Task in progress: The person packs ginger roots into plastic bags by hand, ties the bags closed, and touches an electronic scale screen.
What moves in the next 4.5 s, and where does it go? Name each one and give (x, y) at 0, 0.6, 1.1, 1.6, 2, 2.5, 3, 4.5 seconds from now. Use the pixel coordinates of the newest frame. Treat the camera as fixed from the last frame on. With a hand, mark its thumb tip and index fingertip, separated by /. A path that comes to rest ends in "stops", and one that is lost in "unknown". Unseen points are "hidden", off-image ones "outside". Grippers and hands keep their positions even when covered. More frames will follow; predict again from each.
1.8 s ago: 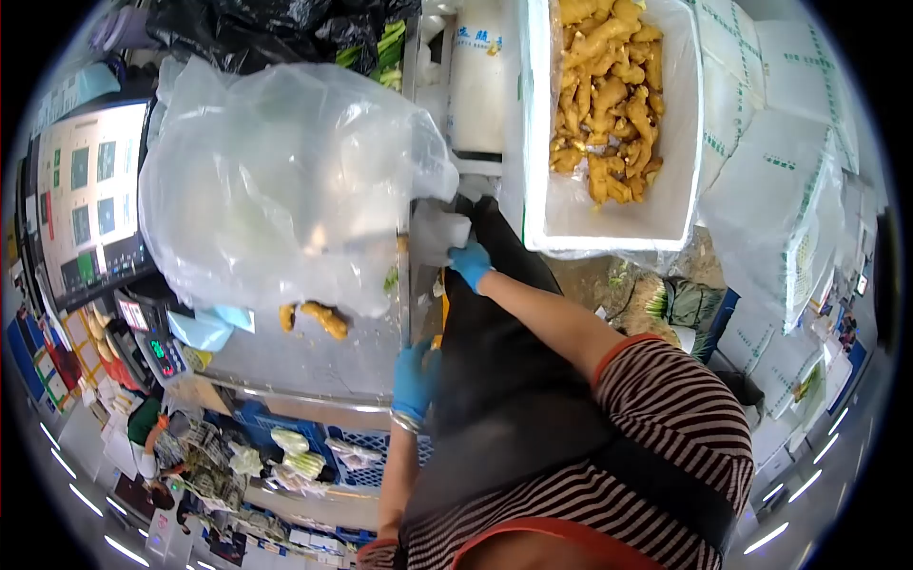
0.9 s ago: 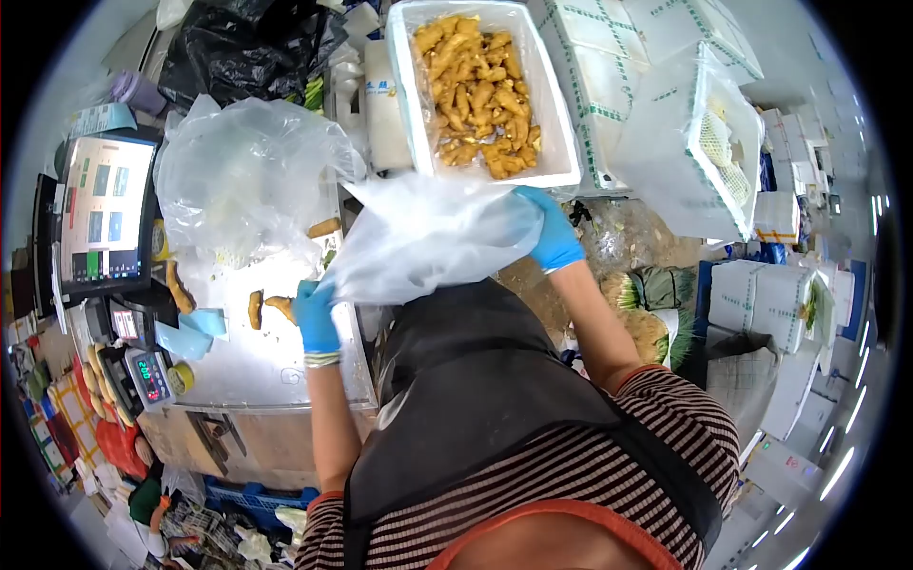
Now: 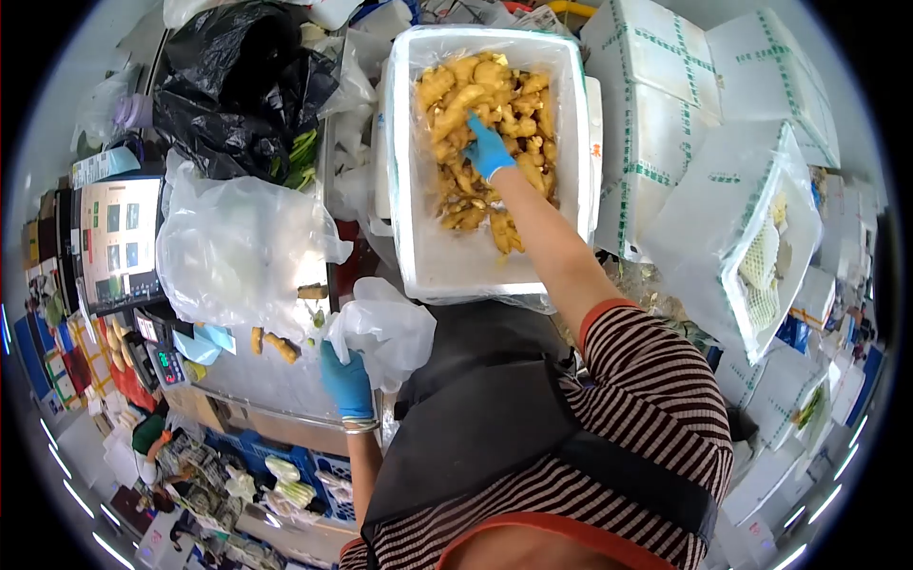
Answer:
small translucent plastic bag: (385, 331) (443, 295) (432, 307) (321, 376) (336, 393) (325, 403) (323, 404) (318, 403)
large branching ginger root: (471, 103) (531, 133) (444, 248) (375, 420) (324, 409) (311, 423) (300, 413) (307, 405)
pair of small ginger pieces: (274, 343) (274, 343) (274, 343) (274, 343) (274, 343) (274, 343) (249, 363) hidden
elongated ginger piece: (194, 303) (194, 303) (194, 303) (194, 303) (194, 303) (194, 303) (194, 303) (214, 294)
left hand: (349, 353)/(331, 332) (434, 307)/(426, 274) (388, 310)/(368, 277) (280, 460)/(247, 454) (355, 470)/(340, 465) (315, 478)/(310, 475) (308, 476)/(301, 475) (286, 466)/(286, 460)
right hand: (471, 115)/(475, 120) (539, 177)/(541, 169) (502, 246)/(492, 223) (346, 407)/(352, 405) (302, 419)/(309, 417) (244, 382)/(237, 370) (248, 372)/(243, 368) (219, 315)/(210, 300)

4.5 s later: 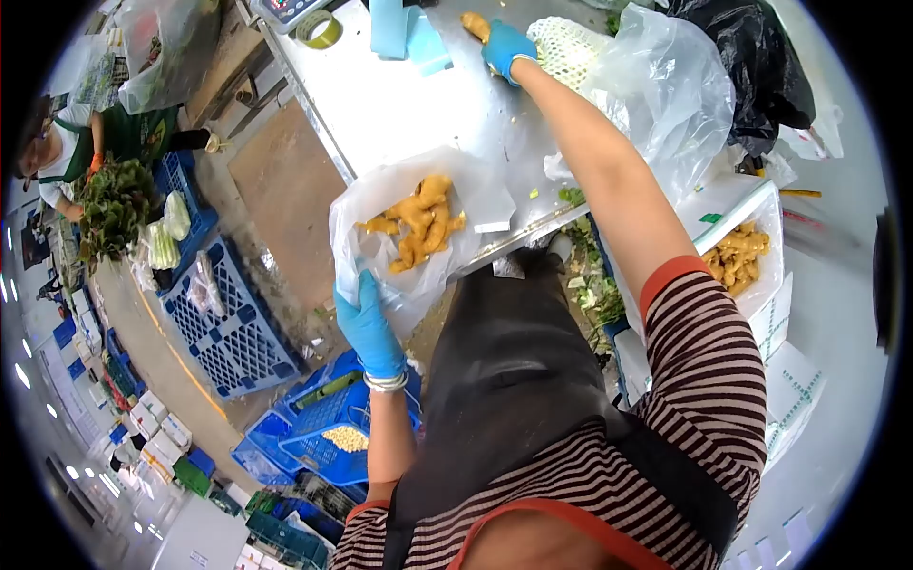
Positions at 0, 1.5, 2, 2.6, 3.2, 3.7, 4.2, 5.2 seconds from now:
small translucent plastic bag: (414, 232) (415, 207) (408, 215) stops
thick forked ginger root: hidden (723, 323) (735, 297) (703, 290) (679, 279) (571, 391) (568, 363) (366, 207)
large knobby ginger root: hidden hidden (765, 316) (705, 284) (724, 299) (563, 335) (563, 306) (366, 200)
left hand: (366, 275)/(361, 263) (532, 226)/(490, 219) (737, 311)/(727, 293) (711, 276)/(701, 280) (681, 297)/(673, 279) (575, 387)/(564, 322) (567, 345)/(565, 303) (338, 223)/(359, 182)
right hand: (480, 46)/(489, 28) (728, 321)/(728, 313) (746, 327)/(749, 306) (719, 287)/(718, 292) (744, 297)/(736, 279) (594, 326)/(569, 300) (613, 271)/(620, 282) (474, 218)/(481, 227)

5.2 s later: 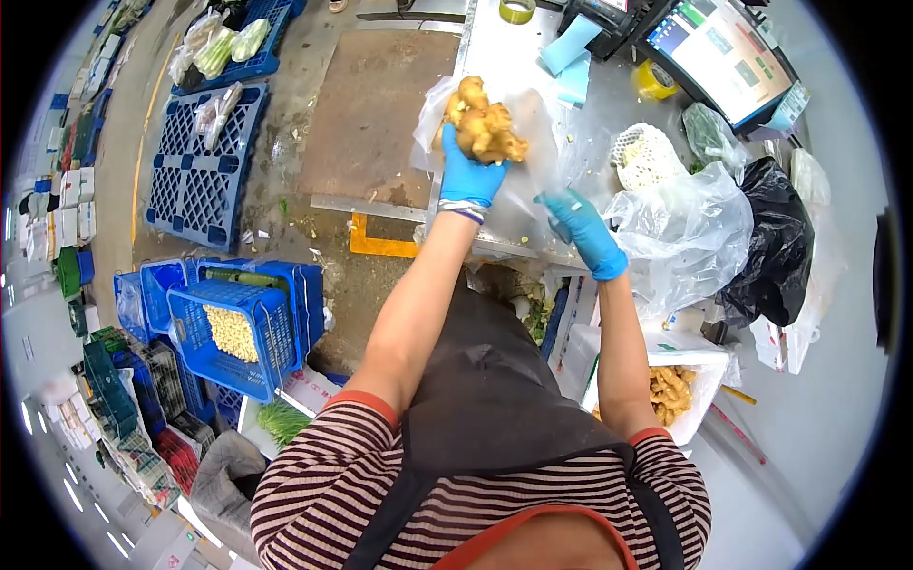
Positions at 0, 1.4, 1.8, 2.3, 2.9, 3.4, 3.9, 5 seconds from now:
small translucent plastic bag: (482, 147) (390, 89) (313, 111) (329, 125) (366, 144) (351, 123) (358, 130) (358, 130)
left hand: (455, 121)/(485, 114) (208, 55)/(223, 50) (204, 97)/(211, 100) (243, 123)/(250, 119) (299, 139)/(309, 137) (280, 136)/(285, 132) (287, 156)/(281, 156) (606, 422)/(608, 421)
right hand: (561, 191)/(556, 203) outside (376, 27)/(357, 33) (368, 55)/(356, 63) (394, 101)/(382, 104) (392, 83)/(386, 86) (422, 122)/(424, 111) (596, 404)/(601, 405)

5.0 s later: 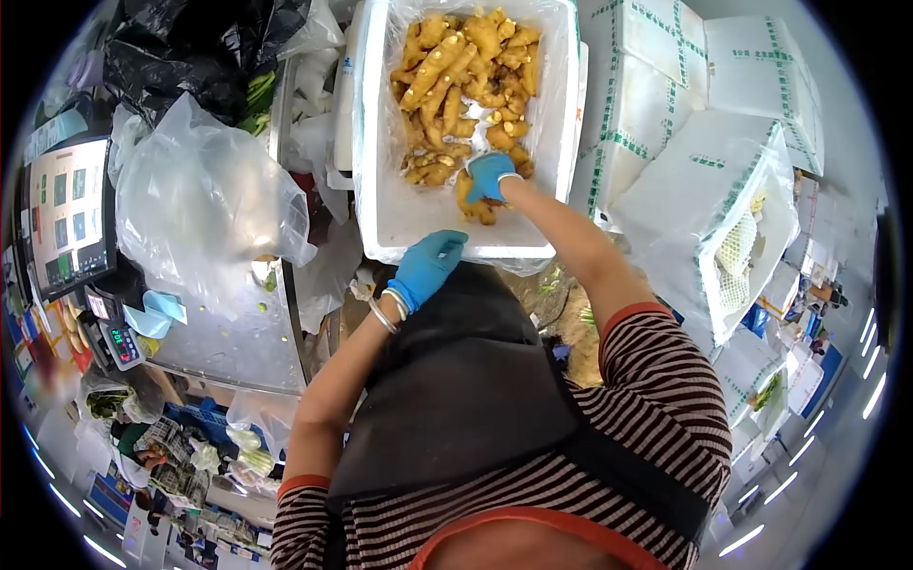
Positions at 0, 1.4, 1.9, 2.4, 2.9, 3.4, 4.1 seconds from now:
handful of ginger roots: (478, 197) (386, 192) (375, 248) (407, 234) (350, 299) (277, 386) (261, 469)
small branched ginger piece: hidden hidden hidden hidden (446, 179) (456, 185) (236, 346)
left hand: (455, 249)/(461, 236) (365, 187)/(390, 167) (354, 248)/(376, 225) (367, 234)/(411, 203) (307, 290)/(373, 252) (260, 373)/(277, 372) (273, 471)/(254, 468)
right hand: (474, 194)/(483, 175) (489, 130)/(482, 125) (460, 170)/(482, 157) (462, 166)/(447, 160) (461, 183)/(460, 172) (458, 191)/(465, 183) (249, 363)/(252, 350)

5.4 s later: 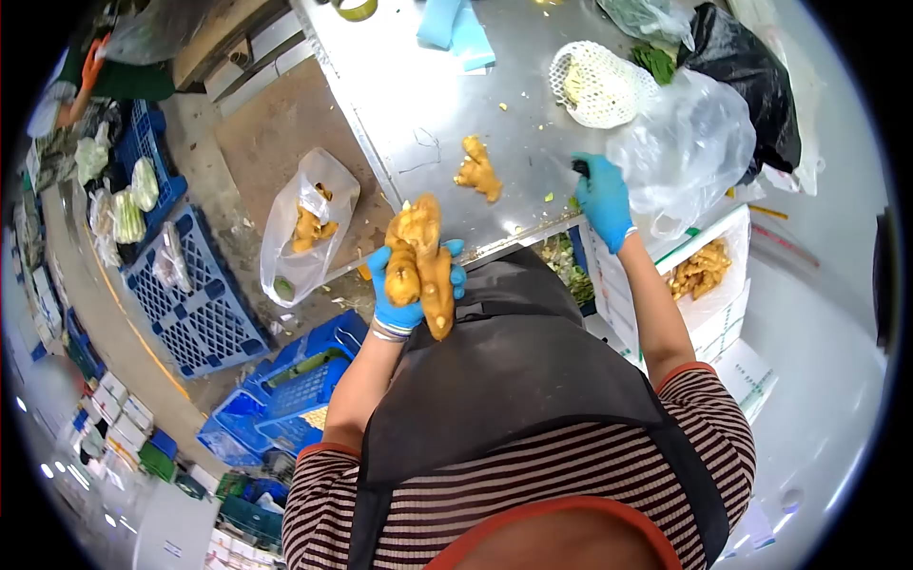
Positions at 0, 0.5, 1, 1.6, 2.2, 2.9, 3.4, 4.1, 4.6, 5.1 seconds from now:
small translucent plastic bag: (310, 225) (310, 225) (310, 225) (310, 225) (310, 225) (284, 225) (296, 223) stops
handful of ginger roots: (419, 264) (511, 302) (529, 330) (527, 334) (311, 242) hidden hidden hidden hidden hidden
small branched ginger piece: (479, 170) (479, 170) (479, 170) (479, 170) (469, 161) (274, 241) hidden hidden hidden hidden
curved knife with wooden handle: (582, 170) (552, 261) (558, 318) (557, 232) (551, 164) (551, 164) (550, 160) hidden hidden (685, 324)
left hand: (375, 248)/(439, 235) (490, 267)/(529, 274) (529, 321)/(534, 297) (516, 347)/(538, 310) (297, 249)/(304, 236) (241, 271)/(252, 250) (278, 257)/(279, 246) (411, 268)/(408, 242) (679, 301)/(684, 288) (688, 307)/(687, 296)
right hand: (586, 179)/(580, 155) (553, 285)/(558, 263) (575, 338)/(572, 323) (568, 308)/(569, 308) (470, 196)/(460, 160) (289, 271)/(266, 264) (535, 168)/(562, 136) (591, 249)/(594, 231) (678, 303)/(677, 304) (705, 313)/(698, 303)

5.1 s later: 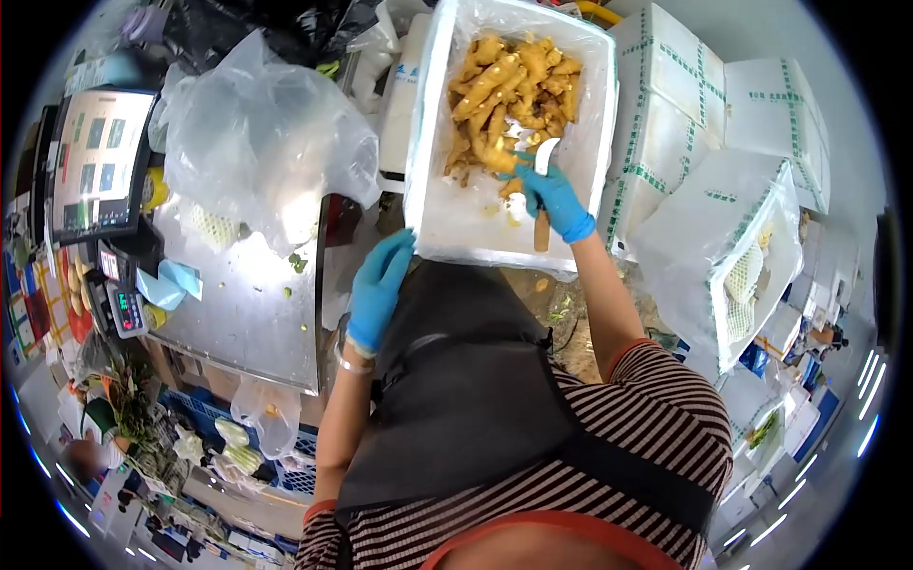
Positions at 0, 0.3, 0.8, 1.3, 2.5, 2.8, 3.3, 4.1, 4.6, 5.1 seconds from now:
small ginger knob: (512, 185) (400, 252) (328, 317) (273, 423) hidden hidden hidden hidden hidden hidden
curved knife with wooden handle: (544, 192) (421, 261) (372, 327) (335, 379) (244, 323) stops
left hand: (406, 254)/(406, 234) (390, 224)/(412, 221) (315, 311)/(322, 290) (269, 428)/(270, 421) (278, 341)/(278, 341) (279, 340)/(280, 338) (280, 341)/(278, 345) (272, 340)/(275, 346) (267, 360)/(271, 362) (260, 447)/(265, 441)
right hand: (520, 169)/(510, 165) (408, 267)/(407, 244) (399, 291)/(394, 259) (286, 355)/(290, 356) (188, 325)/(179, 313) (153, 296)/(154, 293) (126, 255)/(129, 234) (91, 234)/(103, 212) (253, 323)/(235, 330) (236, 403)/(223, 392)

